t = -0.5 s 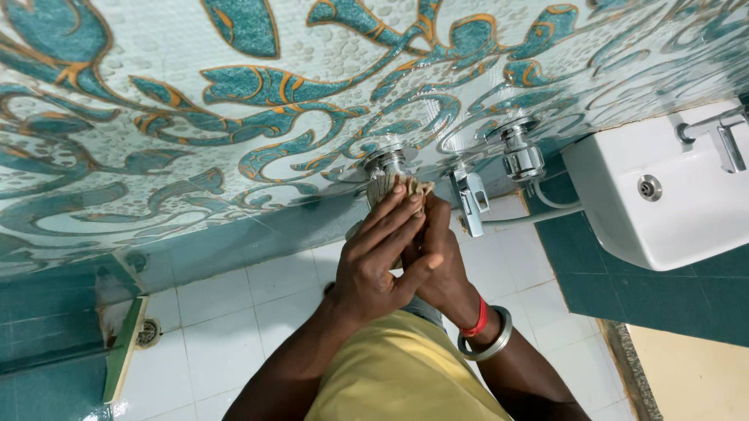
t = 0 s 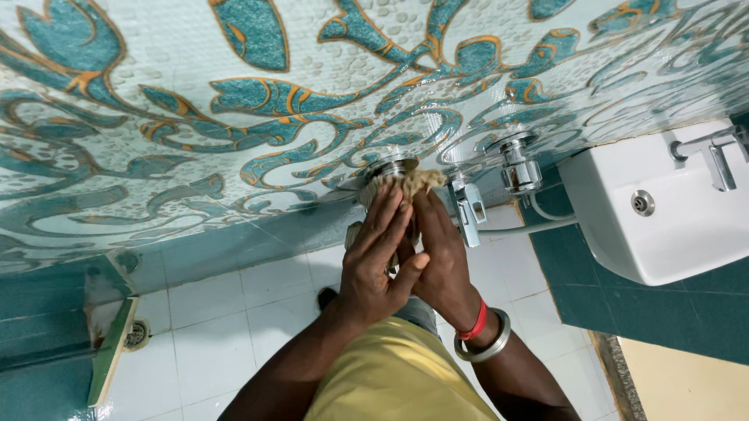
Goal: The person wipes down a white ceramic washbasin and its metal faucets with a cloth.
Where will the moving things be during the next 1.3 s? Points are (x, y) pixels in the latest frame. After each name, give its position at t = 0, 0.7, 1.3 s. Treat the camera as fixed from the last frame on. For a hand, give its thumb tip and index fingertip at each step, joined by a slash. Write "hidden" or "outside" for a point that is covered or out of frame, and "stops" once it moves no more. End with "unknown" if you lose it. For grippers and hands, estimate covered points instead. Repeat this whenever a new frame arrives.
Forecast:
beige cloth with orange stripes: (407, 187) (412, 211) (410, 218)
left hand: (425, 254)/(406, 205) (432, 291)/(391, 224) (447, 297)/(395, 209)
right hand: (398, 236)/(411, 194) (402, 250)/(413, 210) (436, 244)/(425, 193)

